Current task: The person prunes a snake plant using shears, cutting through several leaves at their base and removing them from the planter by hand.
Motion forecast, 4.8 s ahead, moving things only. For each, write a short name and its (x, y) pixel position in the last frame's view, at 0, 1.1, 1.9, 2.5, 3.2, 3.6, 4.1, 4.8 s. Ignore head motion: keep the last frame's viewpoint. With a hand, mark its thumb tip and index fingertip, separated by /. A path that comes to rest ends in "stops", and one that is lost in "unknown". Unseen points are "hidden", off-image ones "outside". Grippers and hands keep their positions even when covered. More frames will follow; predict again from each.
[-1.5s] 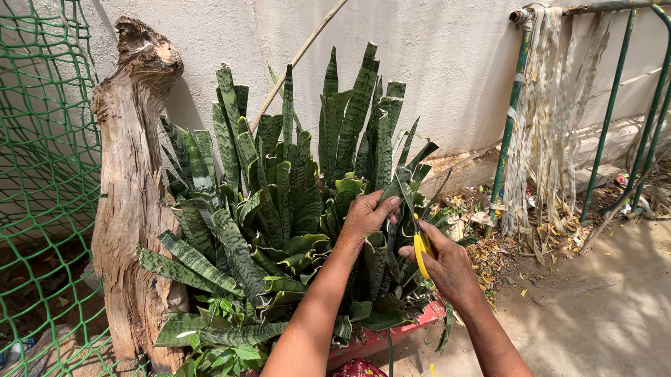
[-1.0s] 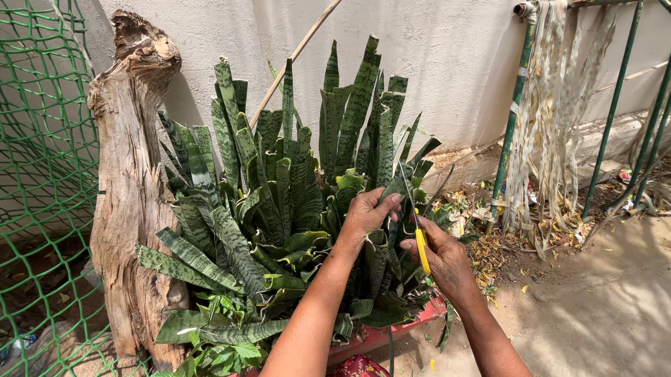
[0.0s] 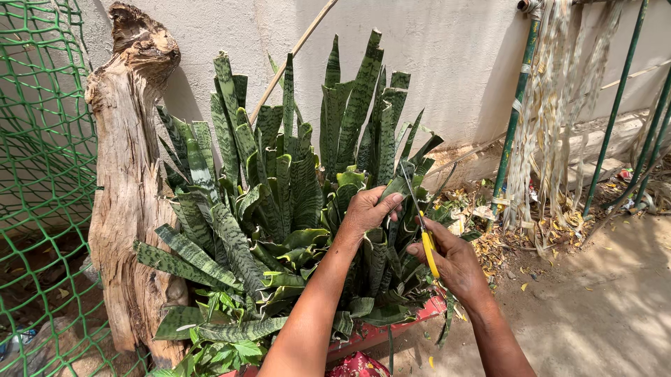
yellow-handled scissors: (423, 226) (426, 229) (433, 229) (443, 225) (444, 220) (448, 209) (435, 213) (431, 213)
left hand: (399, 196)/(399, 204) (399, 198)/(398, 205) (398, 205)/(396, 213) (397, 209)/(398, 214) (400, 216)/(399, 221) (399, 213)/(397, 221) (394, 208)/(399, 211) (396, 211)/(398, 215)
right hand: (411, 249)/(416, 220) (410, 258)/(424, 226) (430, 250)/(430, 225) (438, 252)/(443, 219) (453, 241)/(444, 212) (449, 231)/(445, 205) (437, 245)/(435, 208) (432, 239)/(425, 208)

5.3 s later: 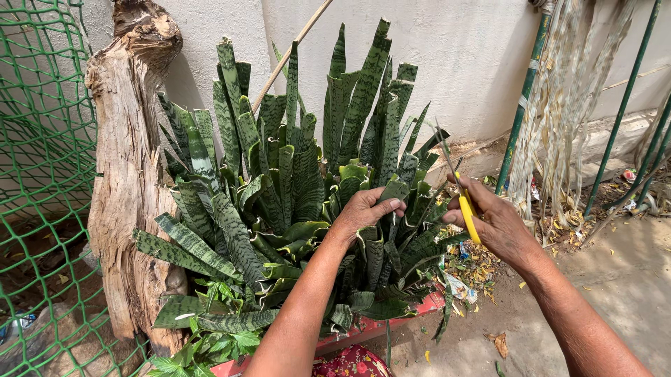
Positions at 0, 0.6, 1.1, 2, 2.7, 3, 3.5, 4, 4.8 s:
yellow-handled scissors: (460, 190) (467, 209) (485, 231) (439, 248) (461, 244) (431, 179) (437, 153) (417, 156) (417, 154)
left hand: (397, 204)/(402, 207) (355, 117)/(356, 111) (379, 69)/(372, 61) (400, 190)/(393, 200) (380, 147)/(377, 140) (361, 132)/(362, 139) (352, 153)/(351, 153) (358, 160)/(355, 164) (364, 163)/(356, 146)
right hand: (449, 214)/(454, 180) (456, 239)/(469, 208) (480, 251)/(487, 227) (429, 274)/(431, 243) (451, 266)/(449, 236) (418, 215)/(429, 168) (428, 187)/(436, 155) (410, 185)/(417, 154) (411, 179)/(410, 158)

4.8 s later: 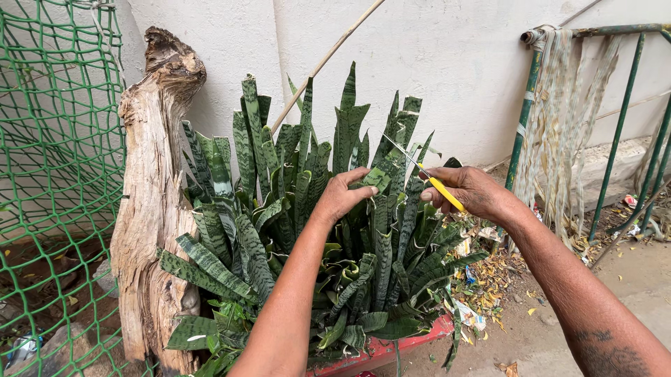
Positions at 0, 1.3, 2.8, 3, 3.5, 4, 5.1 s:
yellow-handled scissors: (427, 175) (437, 187) (418, 190) (419, 191) (436, 190) (434, 195) (441, 196)
left hand: (376, 184)/(367, 169) (384, 166)/(381, 162) (388, 168)/(384, 170) (389, 169)/(384, 169) (389, 171)/(385, 167) (391, 176)/(389, 168) (392, 176)/(390, 171)
right hand: (422, 199)/(420, 179) (433, 209)/(430, 184) (414, 206)/(409, 192) (416, 205)/(409, 194) (429, 211)/(424, 189) (429, 220)/(430, 194) (434, 221)/(433, 193)

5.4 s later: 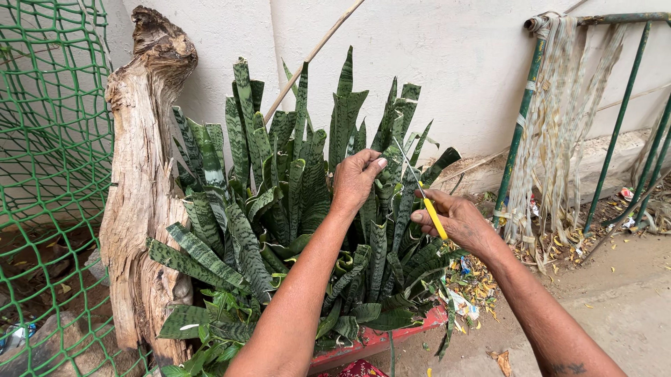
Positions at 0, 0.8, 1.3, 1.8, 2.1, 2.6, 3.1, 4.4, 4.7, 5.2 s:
yellow-handled scissors: (423, 194) (413, 190) (415, 189) (427, 185) (414, 195) (407, 193) (420, 194) (438, 205) (434, 208) (414, 206)
left hand: (385, 162)/(383, 162) (386, 162)/(382, 162) (386, 162)/(382, 162) (386, 163)/(382, 163) (385, 163)/(381, 162) (383, 163)/(379, 162) (388, 168)/(386, 161) (390, 177)/(388, 177) stops
right hand: (413, 217)/(415, 193) (408, 209)/(404, 192) (411, 205)/(406, 191) (420, 207)/(417, 189) (406, 218)/(407, 195) (400, 211)/(397, 198) (413, 211)/(408, 203) (432, 228)/(429, 207) (422, 236)/(429, 206) (398, 234)/(412, 204)

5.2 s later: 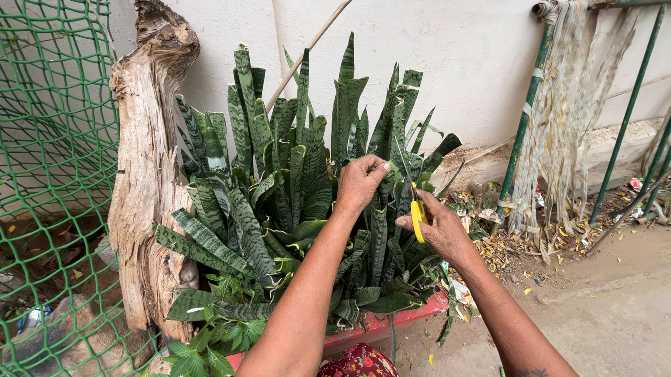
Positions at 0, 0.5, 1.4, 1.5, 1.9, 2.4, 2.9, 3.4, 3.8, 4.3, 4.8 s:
yellow-handled scissors: (414, 195) (416, 195) (430, 193) (429, 194) (426, 196) (448, 209) (413, 223) (374, 228) (372, 234) (382, 232) (390, 237)
left hand: (388, 165)/(385, 167) (387, 168)/(384, 169) (387, 169)/(383, 172) (387, 169)/(383, 171) (388, 172)/(385, 172) (324, 166)/(318, 155) (292, 170)/(282, 151) (331, 198)/(329, 199) (341, 206)/(334, 215) (345, 211)/(334, 220) (338, 205)/(336, 207)
right hand: (397, 223)/(412, 194) (405, 215)/(410, 194) (419, 212)/(421, 192) (416, 213)/(418, 192) (417, 213)/(415, 198) (437, 219)/(435, 196) (405, 239)/(399, 215) (363, 258)/(374, 225) (360, 265)/(378, 231) (373, 252)/(374, 237) (379, 264)/(385, 232)

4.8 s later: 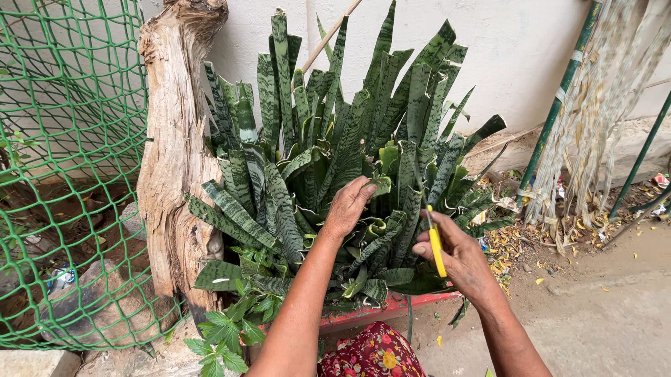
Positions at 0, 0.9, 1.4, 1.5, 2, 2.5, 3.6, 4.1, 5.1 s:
yellow-handled scissors: (431, 222) (458, 216) (471, 218) (471, 222) (477, 226) (443, 174) (348, 166) (350, 163) (359, 170)
left hand: (375, 185)/(371, 187) (344, 208)/(334, 194) (369, 161)/(375, 151) (371, 152)/(381, 138) (332, 161)/(329, 157) (326, 172)/(316, 175) (326, 184)/(316, 190) (327, 183)/(318, 192) (323, 187)/(314, 195)
right hand: (418, 249)/(424, 216) (447, 230)/(444, 203) (461, 236)/(458, 209) (461, 240)/(459, 213) (469, 247)/(466, 219) (437, 196)/(428, 170) (347, 180)/(359, 171) (338, 177)/(360, 175) (342, 184)/(371, 182)

